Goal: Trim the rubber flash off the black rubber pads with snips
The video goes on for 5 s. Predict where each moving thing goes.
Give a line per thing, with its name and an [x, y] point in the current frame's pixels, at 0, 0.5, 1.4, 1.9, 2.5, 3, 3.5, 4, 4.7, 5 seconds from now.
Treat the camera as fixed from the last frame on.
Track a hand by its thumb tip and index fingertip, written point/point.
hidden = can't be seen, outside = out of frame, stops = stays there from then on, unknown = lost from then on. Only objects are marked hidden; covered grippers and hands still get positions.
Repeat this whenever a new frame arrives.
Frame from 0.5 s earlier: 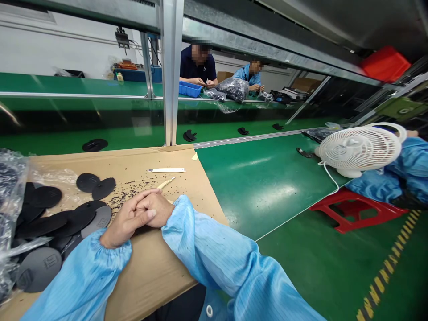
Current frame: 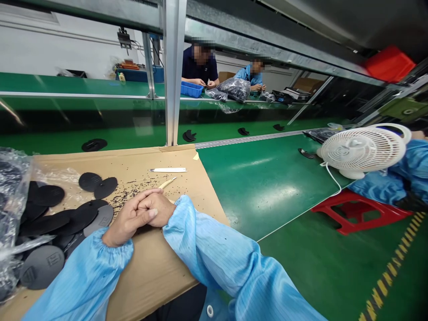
cream-handled snips: [166, 185] [166, 185] [166, 185] [166, 185] [166, 185] [166, 185] [166, 185] [157, 182] [153, 185] [153, 187]
notched black rubber pad: [189, 136] [189, 136] [189, 136] [190, 139] [194, 135] [175, 159] [142, 181] [131, 183] stops
round black disc: [106, 187] [106, 187] [106, 187] [108, 184] [124, 181] [123, 185] hidden hidden hidden hidden
left hand: [156, 210]/[160, 188] [156, 210]/[162, 189] [153, 201]/[153, 187] [126, 190]/[118, 182] [136, 193]/[134, 189] [135, 192]/[132, 181] [137, 186]/[138, 181] [127, 185]/[127, 183] [124, 187]/[123, 187] [125, 187]/[124, 186]
right hand: [140, 217]/[142, 221] [140, 216]/[145, 219] [138, 205]/[151, 209] [184, 141]/[187, 137] [190, 138]/[190, 136] [163, 170]/[177, 151] [148, 193]/[153, 174] [155, 189]/[152, 176] [150, 191]/[146, 180] [150, 192]/[146, 183]

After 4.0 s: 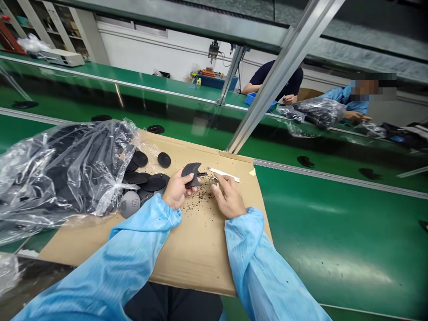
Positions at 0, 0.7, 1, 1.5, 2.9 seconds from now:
cream-handled snips: [214, 181] [212, 182] [211, 184] [217, 179] [202, 193]
right hand: [214, 187]/[213, 175] [211, 187]/[209, 175] [211, 187]/[208, 178] [217, 183]/[214, 173] [201, 199]/[198, 187]

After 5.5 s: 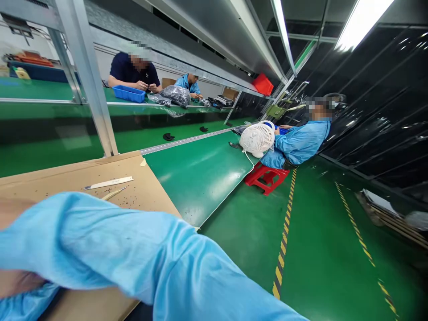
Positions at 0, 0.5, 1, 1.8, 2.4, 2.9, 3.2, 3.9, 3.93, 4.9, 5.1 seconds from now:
notched black rubber pad: hidden hidden hidden [49, 209] [53, 212] [59, 213] [57, 213] [59, 213] [59, 213] [56, 209] [57, 209]
round black disc: hidden hidden hidden [74, 202] [71, 208] [77, 209] [75, 210] [77, 211] [77, 211] hidden hidden

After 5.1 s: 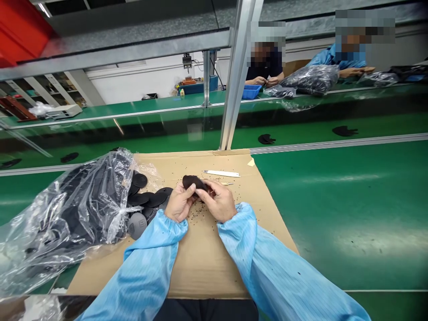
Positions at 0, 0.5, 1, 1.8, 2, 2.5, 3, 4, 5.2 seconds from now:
notched black rubber pad: [194, 184] [195, 187] [192, 185] [193, 185] [194, 186] [195, 185] [194, 186] [182, 149] [182, 149]
round black disc: hidden [203, 190] hidden hidden hidden hidden hidden [189, 181] [185, 182]
right hand: [198, 190]/[198, 181] [201, 187]/[206, 196] [199, 192]/[193, 181] [201, 188]/[194, 186] [201, 185]/[197, 187] [199, 187]/[198, 184] [198, 187]/[199, 187] [220, 151]/[220, 151] unknown

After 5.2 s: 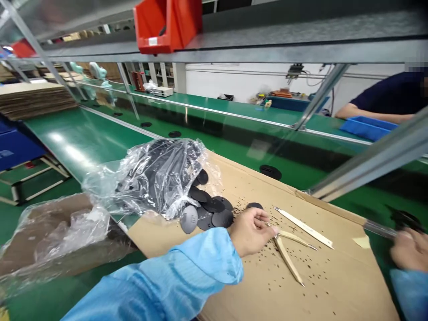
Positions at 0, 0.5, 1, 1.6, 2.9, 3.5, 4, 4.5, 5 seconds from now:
cream-handled snips: [288, 247] [288, 247] [282, 237] [300, 234] [296, 243] [308, 251] [300, 259] [306, 266] [310, 272]
notched black rubber pad: hidden hidden [255, 204] [254, 210] [254, 209] [261, 210] [256, 219] stops
round black disc: [255, 210] [243, 209] hidden hidden hidden hidden hidden hidden hidden
left hand: [281, 231]/[270, 218] [275, 221]/[264, 217] [276, 214]/[267, 209] [267, 213]/[263, 211] [266, 212]/[261, 210] [268, 214]/[260, 205] [265, 214]/[265, 213] [267, 218]/[269, 216] [264, 220]/[267, 218]

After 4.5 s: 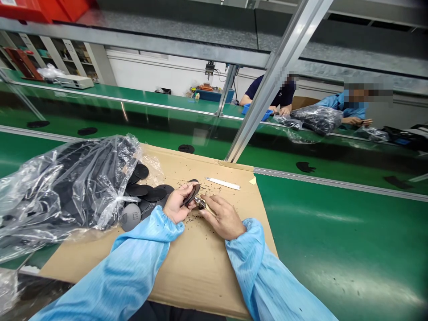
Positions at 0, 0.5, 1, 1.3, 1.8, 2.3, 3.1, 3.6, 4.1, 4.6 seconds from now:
cream-handled snips: [203, 204] [204, 207] [210, 198] [211, 200] [208, 198] [208, 198] [208, 198] [208, 198] [208, 198] hidden
notched black rubber pad: [192, 192] [193, 192] [194, 183] [187, 179] [177, 175] [181, 178] [193, 185] [195, 188] [190, 184] [191, 185]
left hand: [195, 186]/[196, 184] [194, 188]/[196, 186] [193, 181]/[191, 179] [185, 177]/[181, 178] [182, 177]/[178, 176] [187, 179]/[185, 178] [199, 186]/[196, 180] [200, 190]/[198, 182] [195, 182]/[193, 181] [193, 180]/[196, 187]
right hand: [202, 210]/[199, 196] [203, 210]/[200, 200] [208, 203]/[211, 189] [210, 203]/[211, 192] [187, 189]/[183, 187] [208, 182]/[204, 178] [204, 186]/[205, 180] [202, 186]/[201, 196] [202, 186]/[199, 191] [198, 190]/[192, 185]

